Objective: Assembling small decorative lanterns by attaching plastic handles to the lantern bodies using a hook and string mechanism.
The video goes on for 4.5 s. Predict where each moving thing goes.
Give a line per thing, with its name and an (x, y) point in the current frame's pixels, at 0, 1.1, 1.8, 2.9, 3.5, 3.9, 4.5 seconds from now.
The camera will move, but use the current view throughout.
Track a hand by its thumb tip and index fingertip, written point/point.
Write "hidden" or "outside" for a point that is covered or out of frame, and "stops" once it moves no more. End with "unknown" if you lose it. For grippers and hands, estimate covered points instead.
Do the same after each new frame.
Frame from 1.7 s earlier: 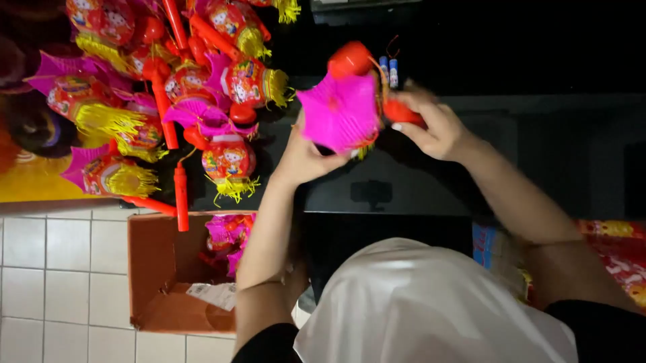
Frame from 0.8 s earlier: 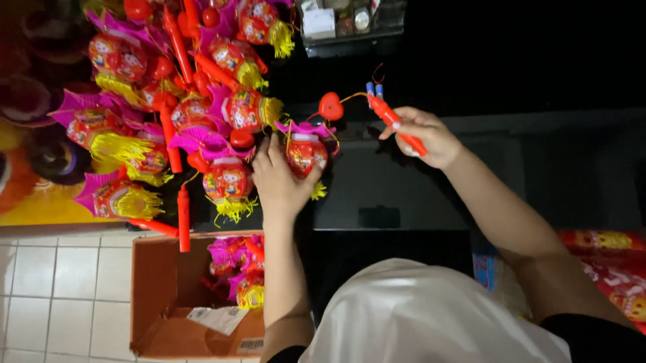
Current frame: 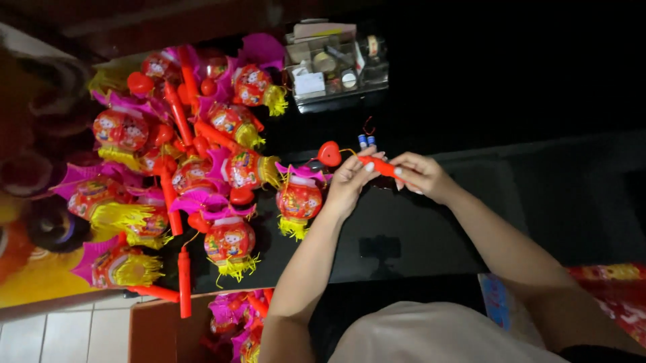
red plastic tube handle: (382, 167) (385, 161) (385, 162) (395, 161) (351, 167) stops
blue and white AA battery: (362, 141) (362, 141) (362, 141) (362, 141) (362, 141) (368, 150) (374, 131)
left hand: (373, 165)/(374, 148) (349, 155)/(351, 147) (349, 155)/(351, 147) (348, 152)/(354, 157) (351, 155)/(343, 158) (355, 157)/(349, 161) (361, 160)/(349, 161)
right hand: (397, 172)/(389, 167) (397, 170)/(404, 157) (403, 167)/(404, 174) (401, 171)/(411, 161) (366, 154)/(372, 129) (364, 160)/(362, 142) (380, 137)/(381, 128)

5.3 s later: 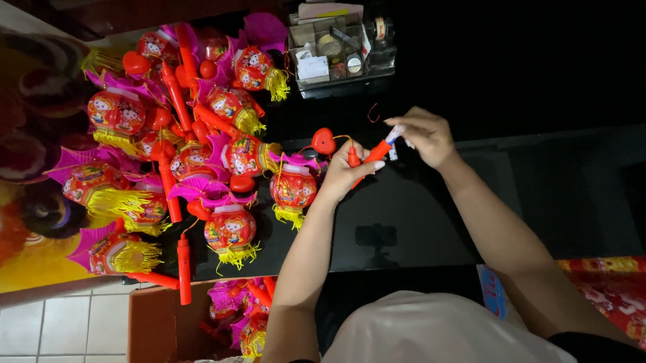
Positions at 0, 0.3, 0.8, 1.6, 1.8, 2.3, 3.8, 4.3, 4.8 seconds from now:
red plastic tube handle: (370, 162) (364, 159) (365, 159) (368, 163) (368, 163) (356, 152) (381, 162) (384, 165) (381, 160)
blue and white AA battery: (393, 152) (393, 152) (389, 137) (390, 128) (387, 132) (353, 125) hidden hidden hidden
left hand: (379, 165)/(361, 158) (374, 157)/(355, 153) (374, 156)/(357, 154) (380, 161)/(362, 157) (379, 161)/(362, 157) (359, 143)/(347, 149) (364, 145)/(363, 132) stops
right hand: (400, 127)/(391, 120) (387, 131)/(384, 116) (392, 133)/(388, 120) (395, 126)/(396, 114) (391, 130)/(393, 116) (358, 169)/(363, 130) (388, 154)/(373, 151) (386, 156)/(379, 166) (378, 170)/(377, 158)

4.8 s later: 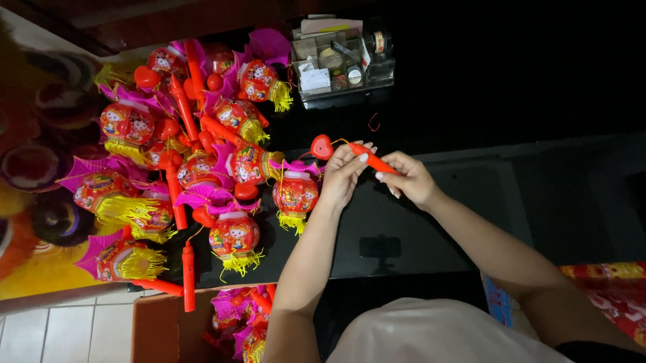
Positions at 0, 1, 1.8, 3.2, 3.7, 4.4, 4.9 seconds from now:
red plastic tube handle: (382, 166) (382, 172) (379, 168) (384, 175) (386, 175) (388, 176) (403, 172)
left hand: (367, 156)/(362, 142) (366, 158)/(364, 143) (366, 160)/(361, 146) (372, 161)/(374, 147) (374, 163)/(375, 150) (376, 162)/(377, 148) (367, 189)/(351, 167)
right hand: (379, 176)/(378, 165) (386, 164)/(374, 162) (379, 177)/(381, 168) (382, 170)/(377, 173) (383, 170)/(377, 174) (383, 171)/(380, 174) (395, 166)/(393, 170)

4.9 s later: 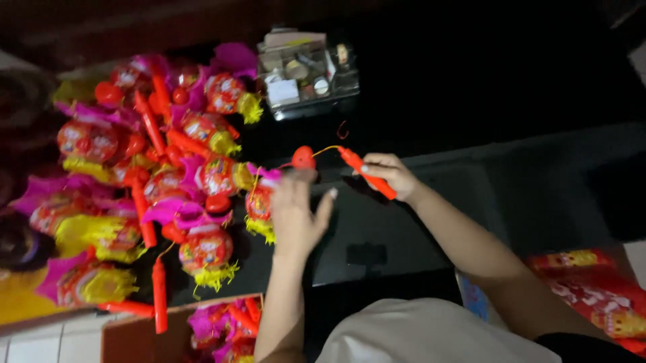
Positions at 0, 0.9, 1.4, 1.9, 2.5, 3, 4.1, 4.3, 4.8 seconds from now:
red lantern with pink top and yellow tassel: (262, 202) (308, 195) (318, 197) (323, 195) (323, 196) (328, 232) (267, 191) stops
red plastic tube handle: (370, 175) (365, 185) (359, 186) (359, 188) (362, 184) (359, 202) (366, 160) (368, 157) (357, 160)
left hand: (333, 193)/(316, 172) (291, 176)/(301, 170) (290, 189)/(313, 182) (293, 182)/(332, 180) (337, 227)/(324, 194) (332, 249)/(334, 248) (362, 183)/(344, 164) (343, 160)/(342, 147) (342, 151)/(350, 143)
right hand: (362, 170)/(361, 174) (363, 176)/(355, 171) (360, 177)/(351, 175) (361, 171)/(351, 179) (358, 186)/(353, 179) (360, 223)/(363, 227) (365, 141)/(353, 149) (369, 142)/(357, 144) (360, 151)/(345, 148)

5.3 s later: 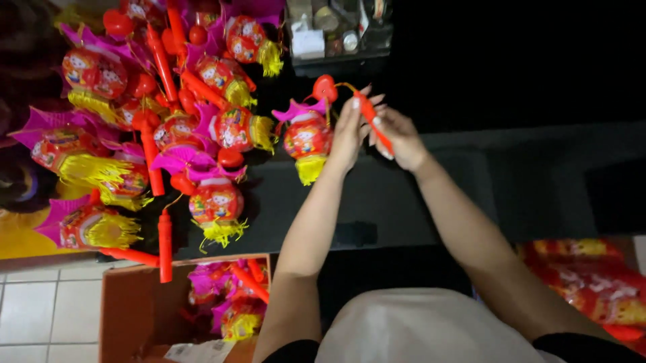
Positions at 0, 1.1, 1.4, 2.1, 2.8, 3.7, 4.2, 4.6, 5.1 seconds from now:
red plastic tube handle: (374, 124) (376, 121) (377, 122) (378, 114) (380, 115) (377, 119) (366, 141) (377, 106) (386, 104)
blue and white AA battery: hidden hidden hidden hidden hidden (344, 107) (346, 125) (354, 133) (361, 142)
left hand: (357, 101)/(367, 88) (357, 107)/(361, 96) (354, 107)/(357, 97) (346, 103)/(349, 97) (349, 101)/(351, 97) (335, 95)/(343, 102) (337, 103)/(349, 101) (355, 105)/(368, 107) (372, 106)/(381, 113)
right hand: (377, 119)/(371, 121) (371, 126)/(375, 113) (379, 126)/(379, 120) (382, 116)/(385, 108) (387, 112)/(386, 118) (378, 122)/(388, 113) (362, 145)/(368, 130) (382, 87)/(386, 87) (397, 80)/(393, 84)

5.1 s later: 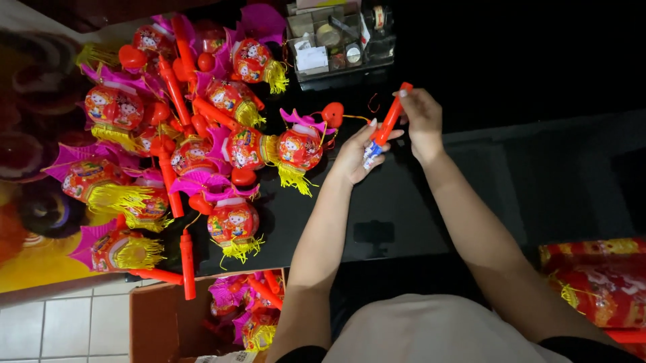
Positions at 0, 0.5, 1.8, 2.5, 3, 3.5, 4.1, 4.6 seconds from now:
red plastic tube handle: (393, 114) (385, 136) (388, 116) (372, 133) (379, 143) (380, 142) (380, 138) (383, 136)
blue and white AA battery: (373, 151) (362, 143) (378, 123) stops
blue and white AA battery: (368, 154) (358, 140) (370, 123) (370, 123) hidden hidden hidden hidden
left hand: (378, 117)/(388, 123) (344, 114)/(354, 115) (349, 113)/(354, 107) (348, 119)/(354, 112) (356, 119)/(355, 117) (355, 119)/(355, 115) (357, 120)/(355, 113) (357, 121)/(356, 109)
right hand: (402, 89)/(398, 93) (362, 128)/(370, 117) (382, 116)/(382, 105) (379, 146)/(380, 148) (378, 147)/(384, 144) (376, 146)/(386, 141) stops

